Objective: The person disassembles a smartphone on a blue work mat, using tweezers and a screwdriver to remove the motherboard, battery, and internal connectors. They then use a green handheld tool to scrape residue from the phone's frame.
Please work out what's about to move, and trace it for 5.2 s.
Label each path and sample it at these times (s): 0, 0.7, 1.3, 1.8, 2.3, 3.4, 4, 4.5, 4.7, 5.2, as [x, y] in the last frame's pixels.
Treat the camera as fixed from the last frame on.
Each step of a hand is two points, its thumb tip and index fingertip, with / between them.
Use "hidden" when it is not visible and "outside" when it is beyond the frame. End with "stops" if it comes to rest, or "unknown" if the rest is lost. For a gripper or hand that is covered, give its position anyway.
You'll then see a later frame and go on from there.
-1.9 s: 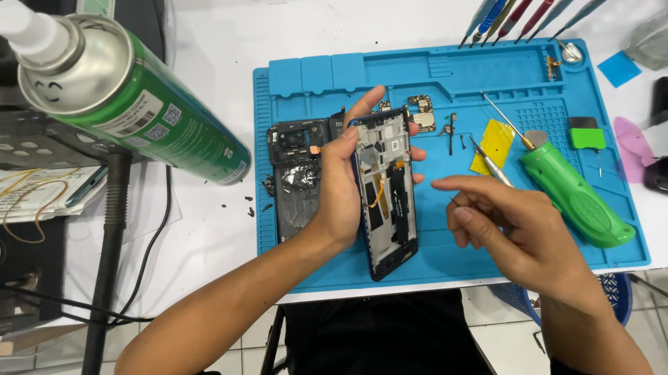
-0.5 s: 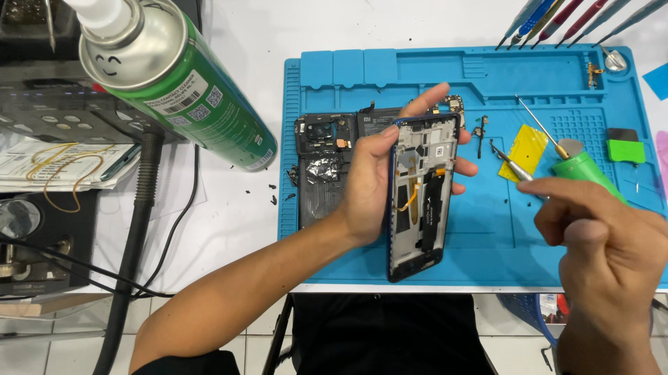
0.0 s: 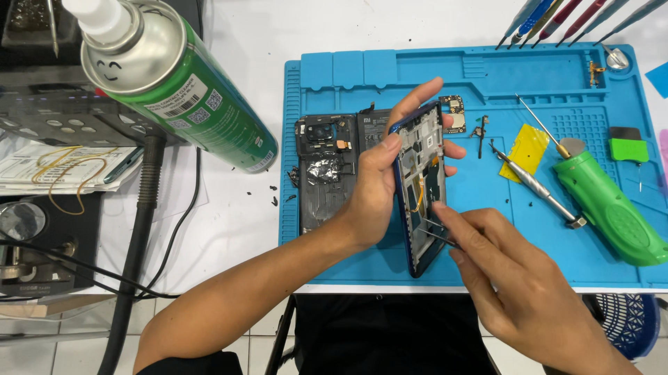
blue-edged phone frame: [421, 190] [426, 214] [422, 229] [420, 229] [421, 227] [441, 185] [438, 180] [435, 182] [435, 182] [425, 185]
metal tweezers: [447, 236] [583, 270] [528, 212] [510, 205] [508, 214] [537, 262] [467, 291] [467, 285] [474, 279] [587, 247]
small side button with orange flex cable: [421, 196] [407, 205] [414, 220] [414, 224] [414, 221] [433, 197] [423, 197] [422, 196] [421, 196] [410, 194]
left hand: [397, 141]/[438, 92] [420, 138]/[489, 147] [433, 165]/[477, 191] [440, 172]/[497, 177] [440, 167]/[498, 169] [415, 150]/[466, 102] [400, 151]/[467, 111] [397, 152]/[466, 111] [398, 151]/[467, 111] [381, 144]/[452, 97]
right hand: [459, 265]/[437, 211] [585, 242]/[522, 215] [473, 216]/[472, 203] [459, 211]/[460, 204] [460, 217]/[460, 203] [491, 254]/[499, 238] [421, 263]/[440, 248] [427, 261]/[442, 244] [435, 262]/[443, 244] [585, 250]/[578, 232]

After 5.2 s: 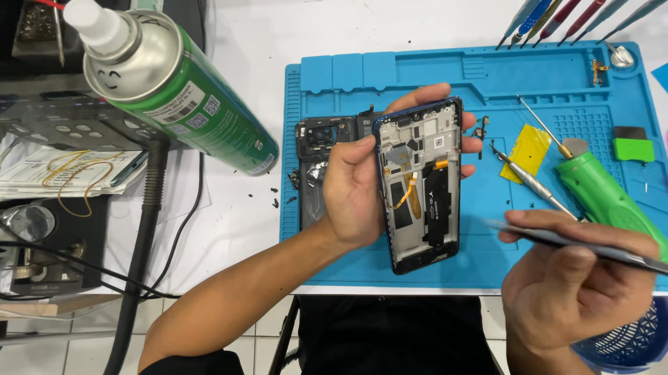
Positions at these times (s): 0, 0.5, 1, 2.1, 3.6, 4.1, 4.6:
metal tweezers: [584, 248] [470, 231] [473, 242] [498, 226] [497, 285] [490, 299] [494, 299]
small side button with orange flex cable: [405, 195] [413, 203] [413, 205] [408, 197] [419, 214] [420, 217] [416, 221]
left hand: [375, 145]/[447, 97] [386, 160]/[451, 110] [389, 161]/[444, 110] [377, 147]/[428, 96] [390, 161]/[434, 104] [391, 170]/[437, 110] [389, 170]/[433, 108]
right hand: [581, 251]/[576, 232] [420, 231]/[416, 228] [418, 221]/[419, 225] [453, 232]/[465, 224] [446, 258]/[463, 262] [439, 268]/[456, 273] [435, 263]/[456, 270]

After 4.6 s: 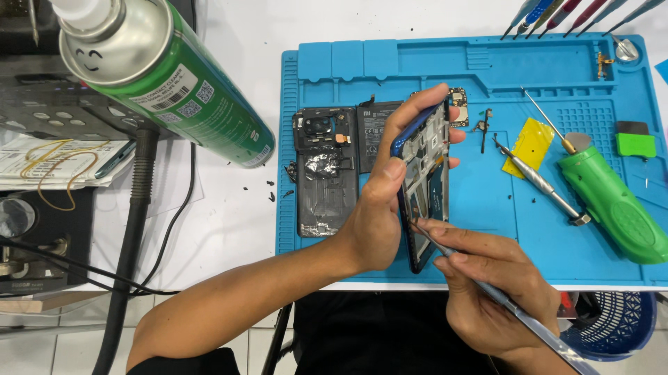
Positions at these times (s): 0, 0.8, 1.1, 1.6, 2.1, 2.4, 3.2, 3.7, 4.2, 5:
blue-edged phone frame: [424, 185] [425, 185] [425, 186] [424, 186] [424, 184] [427, 181] [428, 165] stops
metal tweezers: [501, 300] [509, 293] [510, 292] [507, 295] [510, 293] [517, 288] [472, 251] [472, 268] [448, 287] [442, 289]
small side button with orange flex cable: [421, 219] [422, 218] [424, 219] [421, 219] [422, 218] [425, 216] [424, 208] [416, 225] [408, 242] [406, 247]
left hand: [399, 166]/[443, 100] [401, 166]/[443, 101] [401, 167]/[447, 100] [400, 169]/[444, 102] [397, 167]/[443, 102] [401, 167]/[442, 100] [395, 179]/[430, 93] [402, 182]/[434, 96] [402, 189]/[437, 101] [399, 191]/[434, 102]
right hand: [440, 262]/[462, 269] [450, 260]/[467, 259] [450, 260]/[467, 262] [441, 260]/[461, 263] [440, 258]/[461, 263] [450, 263]/[471, 260] [421, 233]/[429, 216] [418, 227]/[425, 223] [417, 234]/[424, 227] [417, 235]/[421, 229]

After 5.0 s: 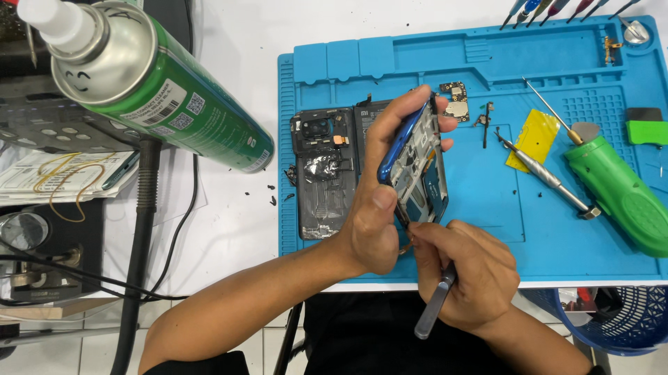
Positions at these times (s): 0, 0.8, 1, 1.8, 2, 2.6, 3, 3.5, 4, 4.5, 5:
blue-edged phone frame: [414, 172] [407, 173] [416, 178] [504, 158] [506, 159] [503, 162] [498, 161] [499, 157] [497, 158] [501, 158] [517, 159]
metal tweezers: [441, 292] [470, 257] [552, 214] [571, 196] [571, 202] [568, 210] [561, 214] [568, 197] [567, 198] [569, 202] [582, 206]
small side button with orange flex cable: [404, 250] hidden hidden hidden hidden [440, 170] [447, 172] [455, 174] [463, 176] [462, 167] [478, 170]
left hand: [383, 200]/[424, 104] [372, 170]/[412, 88] [381, 138]/[439, 86] [446, 164]/[456, 139] [445, 167]/[456, 140] [439, 173]/[455, 143] [435, 166]/[450, 143] [438, 163]/[449, 141] [431, 163]/[443, 137] [428, 167]/[440, 139] [451, 180]/[466, 145]
right hand: [415, 237]/[419, 231] [428, 236]/[437, 216] [501, 202]/[493, 198] [527, 195]/[534, 195] [525, 196]/[533, 199] [524, 198]/[536, 192] [521, 196]/[532, 195] [521, 194]/[534, 189] [521, 194]/[530, 191] [520, 197]/[535, 195] [535, 204]/[548, 196]

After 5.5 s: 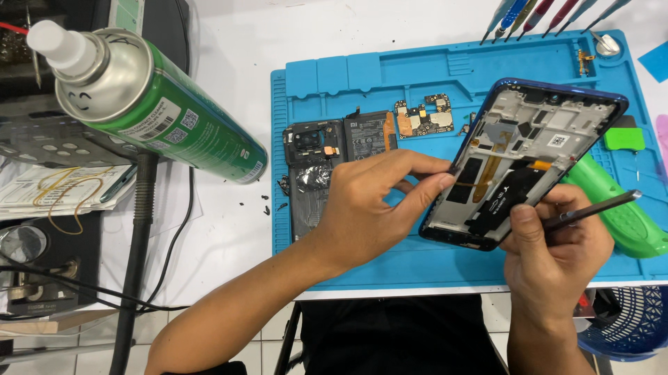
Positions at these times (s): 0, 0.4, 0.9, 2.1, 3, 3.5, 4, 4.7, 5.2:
blue-edged phone frame: [516, 165] [512, 165] [507, 168] [506, 174] [517, 177] [500, 176] [520, 186] stops
metal tweezers: [571, 217] [569, 218] [570, 219] [563, 240] [570, 242] [577, 220] [583, 199] [580, 211] [586, 218]
small side button with orange flex cable: [464, 184] [463, 184] [454, 187] [450, 188] [457, 191] [456, 187] [467, 198] [456, 200] [456, 199]
left hand: [448, 185]/[449, 177] [442, 183]/[440, 179] [437, 187]/[432, 185] [431, 179]/[422, 182] [437, 192]/[424, 194] [443, 186]/[442, 181] [453, 198]/[464, 178] [436, 199]/[462, 161] [431, 193]/[448, 187]
right hand: [523, 210]/[541, 208] [521, 211]/[535, 210] [518, 217]/[530, 212] [500, 230]/[516, 229] [511, 234]/[519, 229] [503, 195]/[519, 172] [517, 209]/[542, 200] [513, 214]/[539, 206] [514, 217]/[551, 201]

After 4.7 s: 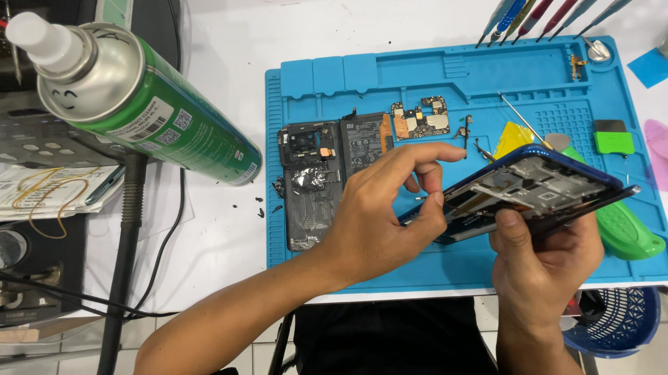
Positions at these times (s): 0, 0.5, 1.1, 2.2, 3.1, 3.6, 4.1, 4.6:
blue-edged phone frame: [517, 194] [514, 194] [520, 195] [500, 194] [489, 200] [485, 206] [477, 213] [493, 215]
metal tweezers: [574, 215] [580, 221] [590, 224] [572, 210] [563, 205] [565, 204] [559, 207] [579, 213]
small side button with orange flex cable: [454, 204] [455, 203] [460, 203] [448, 180] [445, 192] [437, 201] [428, 206] [443, 163]
left hand: [435, 203]/[461, 165] [430, 196]/[447, 191] [443, 194]/[444, 206] [429, 175]/[426, 179] [444, 185]/[456, 140] [438, 195]/[455, 127] [423, 200]/[458, 136] [447, 213]/[461, 143]
right hand: [509, 217]/[533, 210] [510, 220]/[545, 204] [520, 220]/[552, 200] [511, 218]/[526, 211] [506, 216]/[522, 207] [504, 216]/[517, 186] [498, 219]/[507, 190] [516, 221]/[528, 195]

